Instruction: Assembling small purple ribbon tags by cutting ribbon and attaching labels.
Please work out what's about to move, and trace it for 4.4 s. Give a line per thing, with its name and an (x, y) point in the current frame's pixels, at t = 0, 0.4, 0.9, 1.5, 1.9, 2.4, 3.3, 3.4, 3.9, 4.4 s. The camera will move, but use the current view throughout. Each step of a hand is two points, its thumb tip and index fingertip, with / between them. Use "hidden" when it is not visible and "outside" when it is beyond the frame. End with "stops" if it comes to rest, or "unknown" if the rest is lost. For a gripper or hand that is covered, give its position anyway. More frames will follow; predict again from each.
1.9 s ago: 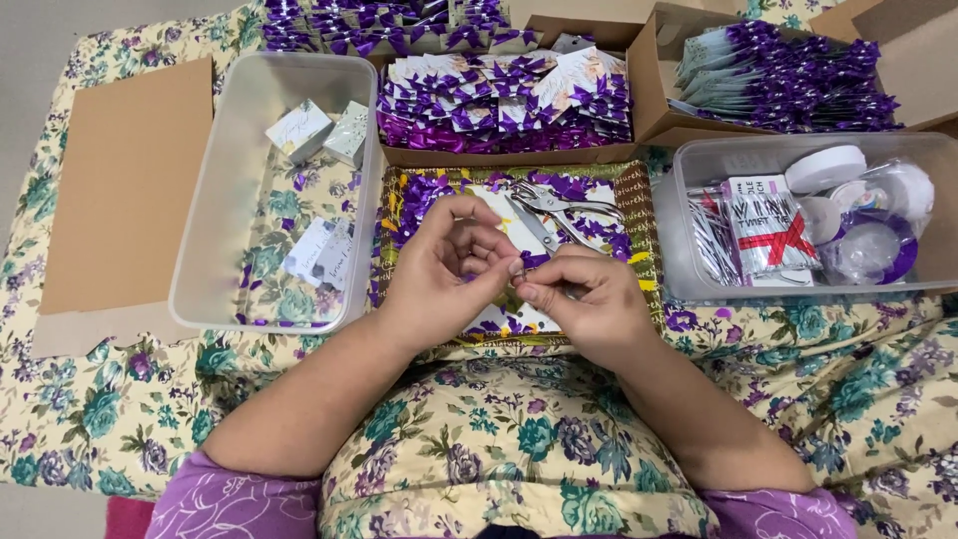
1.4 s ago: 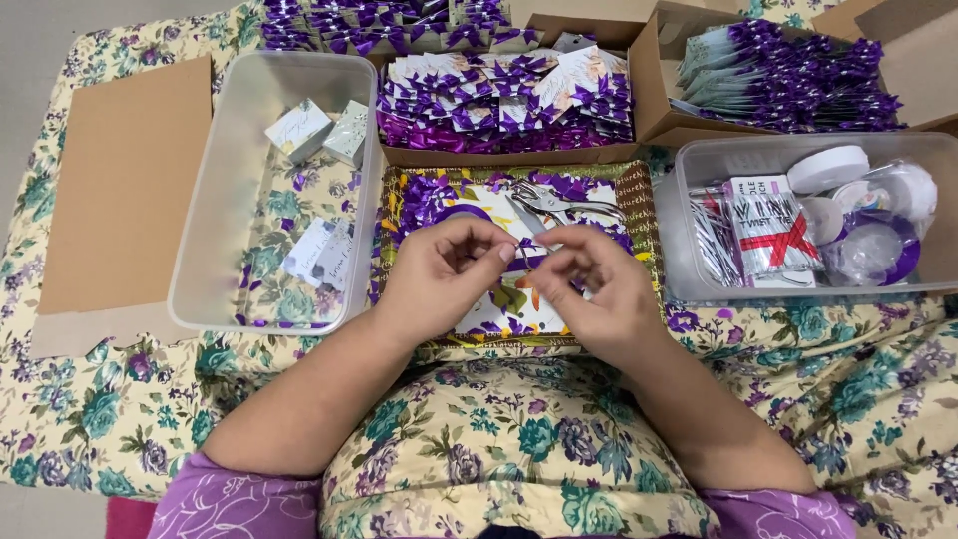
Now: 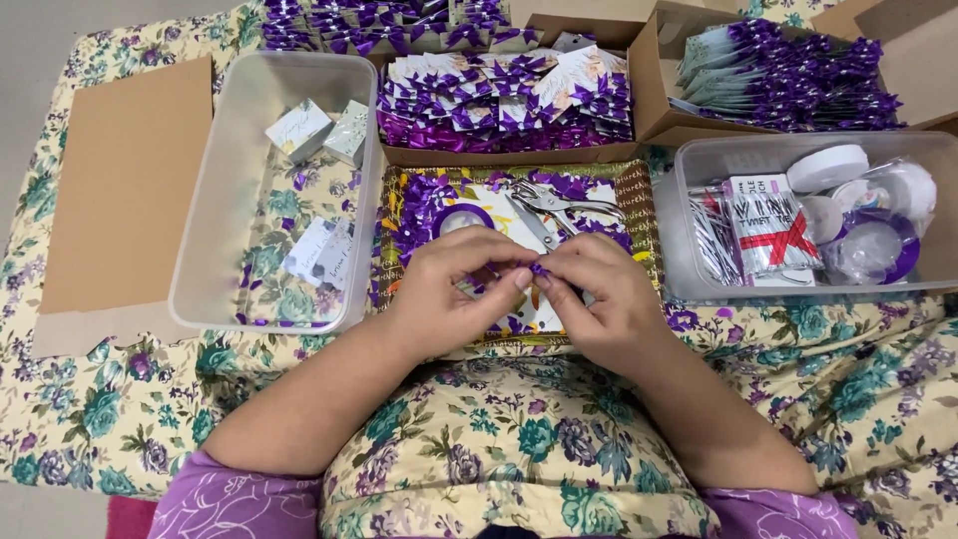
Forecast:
left hand: (525, 272)/(530, 260) (520, 265)/(527, 264) (514, 260)/(518, 259) (518, 263)/(523, 263) (512, 257)/(521, 259) (512, 262)/(522, 247) (516, 285)/(522, 261) (521, 281)/(525, 256) (518, 269)/(545, 241) (527, 276)/(541, 239)
right hand: (541, 276)/(525, 270) (537, 278)/(531, 290) (541, 273)/(541, 247) (533, 267)/(535, 267) (535, 265)/(531, 265) (523, 274)/(541, 263) (545, 265)/(549, 273) (540, 266)/(546, 274) (531, 279)/(536, 283) (540, 272)/(544, 280)

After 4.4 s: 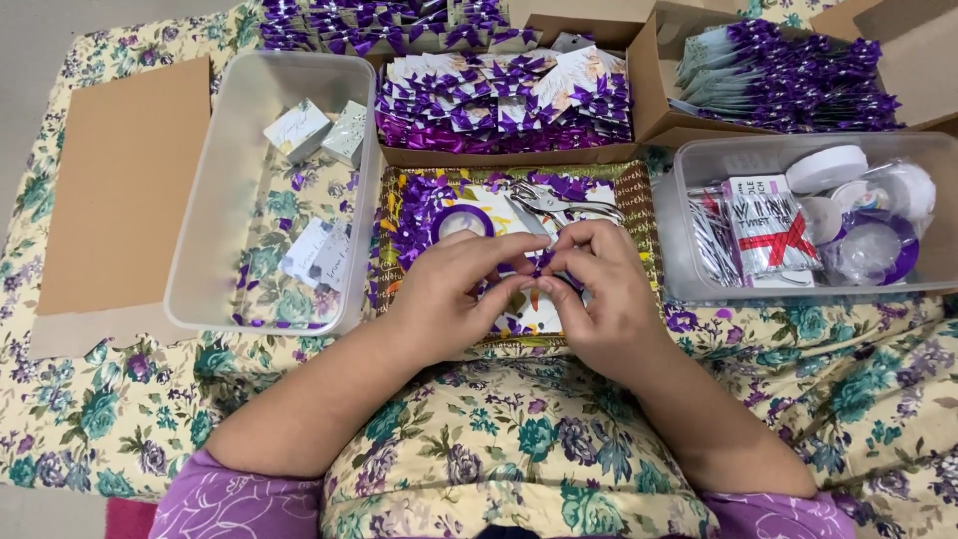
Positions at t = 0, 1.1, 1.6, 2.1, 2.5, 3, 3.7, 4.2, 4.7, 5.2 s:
left hand: (527, 276)/(540, 239) (512, 281)/(534, 235) (512, 272)/(521, 272) (521, 269)/(525, 269) (509, 275)/(516, 274) (512, 258)/(524, 267) (511, 267)/(517, 264) (505, 258)/(511, 262) (529, 284)/(538, 283) (523, 270)/(531, 261)
right hand: (539, 272)/(544, 280) (536, 277)/(535, 285) (532, 267)/(533, 278) (528, 278)/(531, 277) (527, 289)/(527, 287) (530, 283)/(527, 284) (532, 283)/(529, 281) (526, 281)/(520, 286) (557, 273)/(542, 267) (546, 271)/(536, 260)

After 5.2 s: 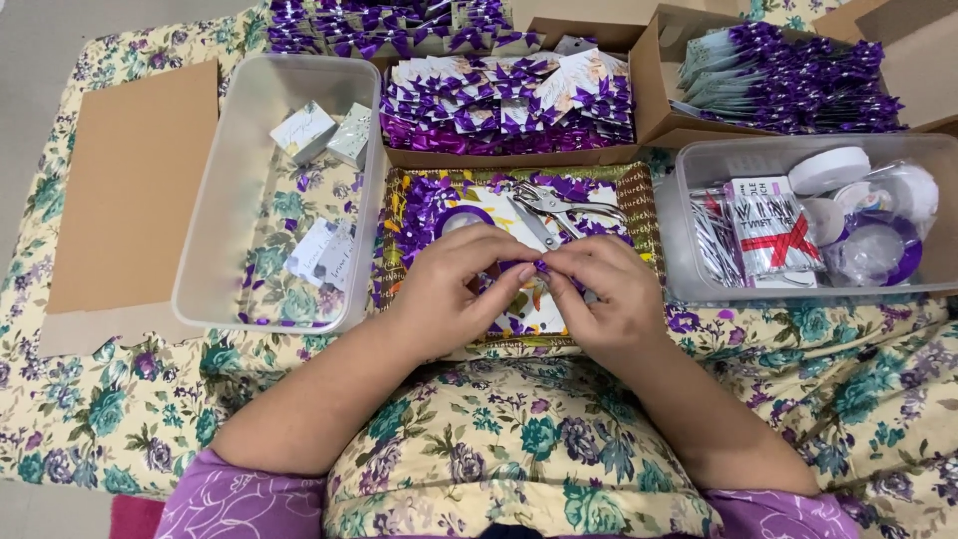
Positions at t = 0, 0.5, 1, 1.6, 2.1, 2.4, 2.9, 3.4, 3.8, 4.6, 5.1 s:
small purple ribbon bow: (539, 266) (536, 265) (536, 263) (529, 267) (506, 294) (506, 294) (506, 294) (506, 294) (506, 294) hidden hidden
metal hole punch: (561, 204) (561, 204) (561, 204) (561, 204) (561, 204) (556, 204) (563, 211) (563, 211) (563, 211) (571, 220) (562, 242)
pale blue floral label card: (317, 252) (317, 252) (317, 252) (317, 252) (317, 252) (317, 252) (323, 245) (300, 240) (283, 219) (502, 241) (497, 245)
left hand: (526, 268)/(534, 259) (521, 262)/(525, 264) (517, 266)/(528, 265) (498, 277)/(506, 262) (323, 271)/(286, 217) (326, 268)/(316, 242) (300, 255)/(284, 242) (269, 238)/(264, 238) (253, 225)/(244, 221) (503, 250)/(504, 231) (504, 253)/(503, 233)
right hand: (549, 269)/(539, 258) (530, 283)/(537, 297) (532, 285)/(537, 292) (524, 285)/(528, 274) (559, 253)/(562, 249) (575, 244)/(575, 193) (584, 240)/(596, 210) (585, 244)/(594, 212) (584, 245)/(594, 219) (573, 244)/(584, 221) (566, 260)/(570, 238)

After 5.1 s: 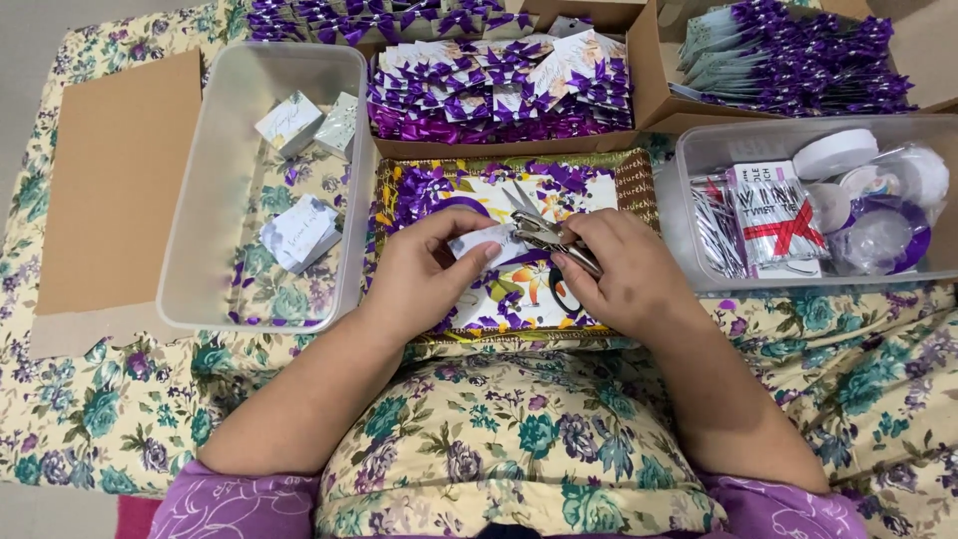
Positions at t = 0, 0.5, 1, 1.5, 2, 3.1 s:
metal hole punch: (554, 240) (551, 244) (547, 251) (547, 253) (547, 256) (558, 212)
left hand: (496, 251)/(494, 230) (485, 240)/(488, 228) (490, 254)/(491, 241) (495, 254)/(493, 241) (492, 257)/(493, 244) (475, 242)/(478, 216)
right hand: (560, 257)/(563, 234) (556, 259)/(563, 240) (552, 265)/(562, 246) (552, 267)/(563, 249) (553, 268)/(568, 253) (509, 303)/(507, 296)

